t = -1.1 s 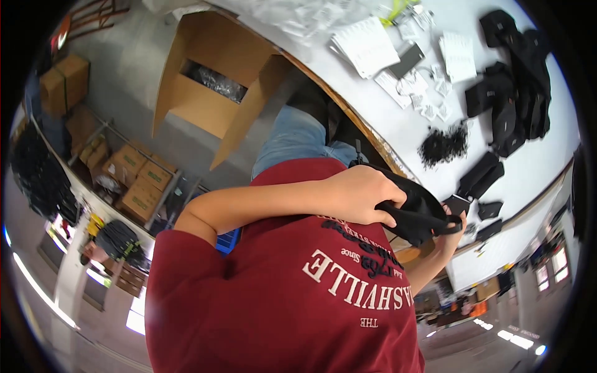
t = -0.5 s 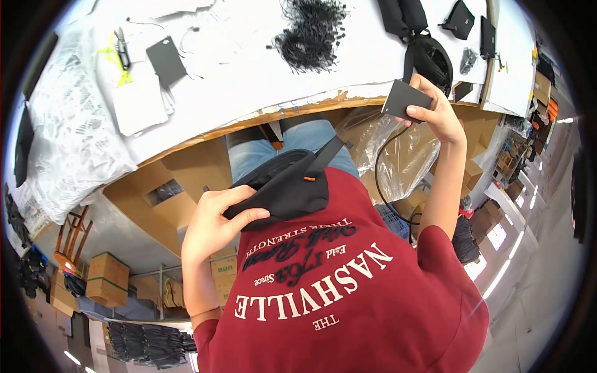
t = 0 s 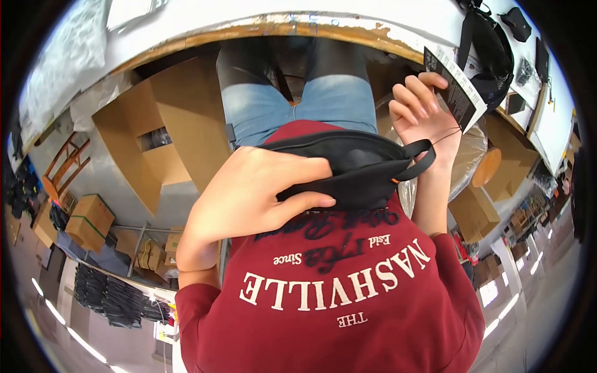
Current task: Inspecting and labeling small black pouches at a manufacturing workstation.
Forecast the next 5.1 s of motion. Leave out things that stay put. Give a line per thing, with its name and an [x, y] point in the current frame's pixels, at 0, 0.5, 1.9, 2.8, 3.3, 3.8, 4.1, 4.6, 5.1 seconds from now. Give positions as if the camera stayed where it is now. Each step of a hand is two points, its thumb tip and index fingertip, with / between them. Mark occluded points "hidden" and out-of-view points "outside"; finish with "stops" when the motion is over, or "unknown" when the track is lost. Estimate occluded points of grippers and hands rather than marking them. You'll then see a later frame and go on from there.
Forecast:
black zippered pouch: [340, 173] [339, 211] [307, 127] [307, 112] [323, 38] [223, 21] [254, 42] [259, 64] [248, 98]
black and white hang tag: [454, 89] [407, 156] hidden hidden hidden hidden hidden hidden hidden
left hand: [322, 202]/[316, 184] [331, 238]/[321, 228] [279, 157]/[276, 148] outside [295, 30]/[297, 9] [204, 17]/outside [250, 41]/[246, 5] [261, 42]/[261, 7] [241, 42]/[254, 13]
right hand: [446, 86]/[443, 87] [413, 148]/[392, 161] [299, 101]/[307, 89] [343, 140]/[354, 119] [357, 81]/[371, 69] [283, 58]/[325, 66] [350, 16]/outside [327, 8]/outside [303, 37]/[308, 30]

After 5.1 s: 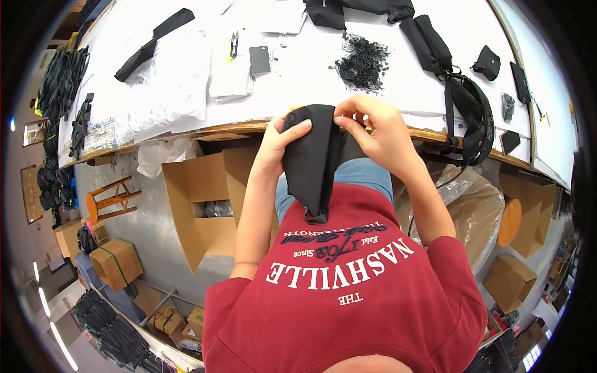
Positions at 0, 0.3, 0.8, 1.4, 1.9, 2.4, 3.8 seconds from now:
black zippered pouch: [312, 157] [299, 140] [276, 131] [293, 149] [293, 126] [305, 145] hidden
left hand: [310, 123]/[314, 109] [288, 100]/[299, 103] [258, 92]/[267, 93] [275, 106]/[286, 104] [255, 107]/[274, 100] [277, 147]/[256, 121] unknown
right hand: [341, 120]/[343, 116] [318, 149]/[317, 144] [316, 181]/[309, 173] [332, 121]/[318, 91] [324, 170]/[292, 142] [336, 149]/[334, 119] unknown

